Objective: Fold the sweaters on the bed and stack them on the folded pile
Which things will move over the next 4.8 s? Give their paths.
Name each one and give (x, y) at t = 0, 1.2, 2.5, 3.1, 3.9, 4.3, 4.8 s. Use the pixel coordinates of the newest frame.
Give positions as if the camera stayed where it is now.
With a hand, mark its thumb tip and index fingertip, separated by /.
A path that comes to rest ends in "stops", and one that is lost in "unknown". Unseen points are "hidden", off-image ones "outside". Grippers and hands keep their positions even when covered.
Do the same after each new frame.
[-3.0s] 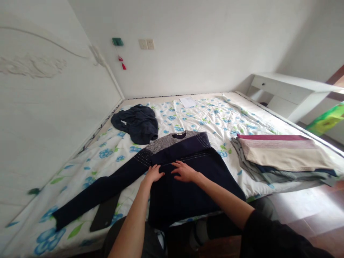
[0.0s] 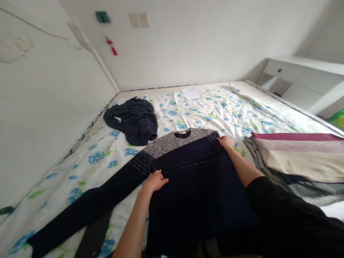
left hand: (167, 179)/(163, 184) (167, 183)/(164, 182) (160, 191)/(154, 181) (162, 201)/(153, 189) (180, 210)/(172, 196) (180, 213)/(172, 197) (170, 192)/(166, 196)
right hand: (218, 138)/(220, 139) (209, 141)/(211, 137) (242, 178)/(241, 168) (245, 179)/(242, 169) (206, 196)/(205, 180) (232, 177)/(234, 166) (237, 177)/(240, 167)

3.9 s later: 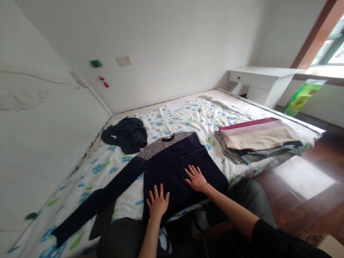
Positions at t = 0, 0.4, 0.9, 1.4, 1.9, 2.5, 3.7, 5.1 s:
left hand: (167, 192)/(161, 185) (167, 193)/(161, 186) (157, 180)/(156, 185) (159, 173)/(154, 164) (165, 178)/(155, 165) (164, 181)/(156, 166) (162, 178)/(155, 166) (162, 178)/(156, 165)
right hand: (185, 179)/(185, 169) (205, 163)/(208, 155) (209, 162)/(213, 155) (208, 159)/(212, 152) (183, 150)/(185, 143) (178, 148)/(178, 141) (191, 133)/(193, 134) unknown

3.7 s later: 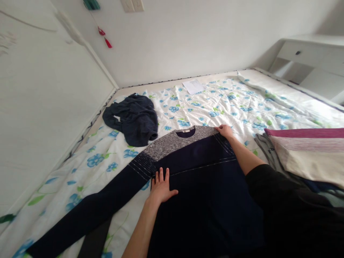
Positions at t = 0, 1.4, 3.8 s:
navy sweater with grey shoulders: (195, 182) (198, 182) (200, 194)
left hand: (176, 193)/(167, 169) (176, 191)/(167, 169) (132, 177)/(130, 158)

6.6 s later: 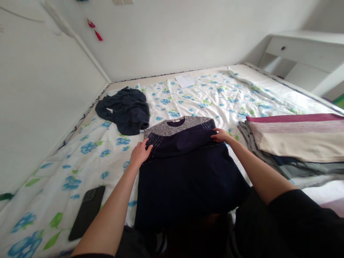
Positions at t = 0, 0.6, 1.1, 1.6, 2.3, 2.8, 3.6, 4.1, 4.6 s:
left hand: (151, 145)/(148, 139) (143, 145)/(143, 148) (141, 159)/(137, 161) (154, 158)/(154, 154) (154, 158)/(154, 157) (154, 157)/(155, 151) (147, 153)/(148, 152) (145, 156)/(147, 154) (143, 158)/(146, 158)
right hand: (209, 137)/(212, 131) (210, 127)/(213, 126) (211, 136)/(214, 134) (212, 137)/(215, 136) (213, 137)/(215, 138) (212, 137)/(215, 137) (213, 136)/(216, 136) (215, 138)/(219, 139) (216, 138)/(217, 134)

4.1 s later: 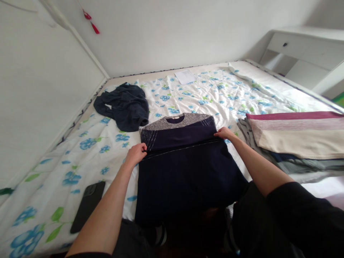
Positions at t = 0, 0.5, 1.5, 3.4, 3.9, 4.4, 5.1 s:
left hand: (144, 153)/(146, 150) (142, 155)/(145, 154) (153, 132)/(143, 129) (147, 199)/(135, 199) (156, 178)/(158, 168) (165, 160)/(163, 152) (168, 161)/(169, 147)
right hand: (214, 135)/(218, 137) (215, 135)/(216, 132) (200, 138)/(203, 130) (229, 168)/(233, 168) (210, 173)/(205, 157) (195, 184)/(188, 170) (207, 129)/(207, 125)

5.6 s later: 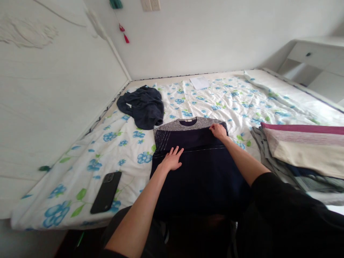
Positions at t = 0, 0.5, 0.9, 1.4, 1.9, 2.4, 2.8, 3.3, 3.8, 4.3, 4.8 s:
left hand: (180, 164)/(183, 149) (180, 164)/(184, 148) (181, 159)/(180, 146) (177, 163)/(170, 148) (176, 166)/(173, 149) (177, 165)/(173, 148) (176, 164)/(172, 148) (176, 164)/(172, 150) (175, 163)/(172, 150) (172, 143)/(165, 139) (168, 130)/(157, 128)
right hand: (210, 129)/(210, 130) (184, 142)/(183, 134) (203, 141)/(203, 133) (215, 134)/(219, 129) (180, 155)/(180, 143) (208, 147)/(209, 137) (209, 136)/(215, 133) (171, 144)/(172, 137) (210, 137)/(212, 130) (213, 137)/(215, 130) (212, 136)/(215, 129)

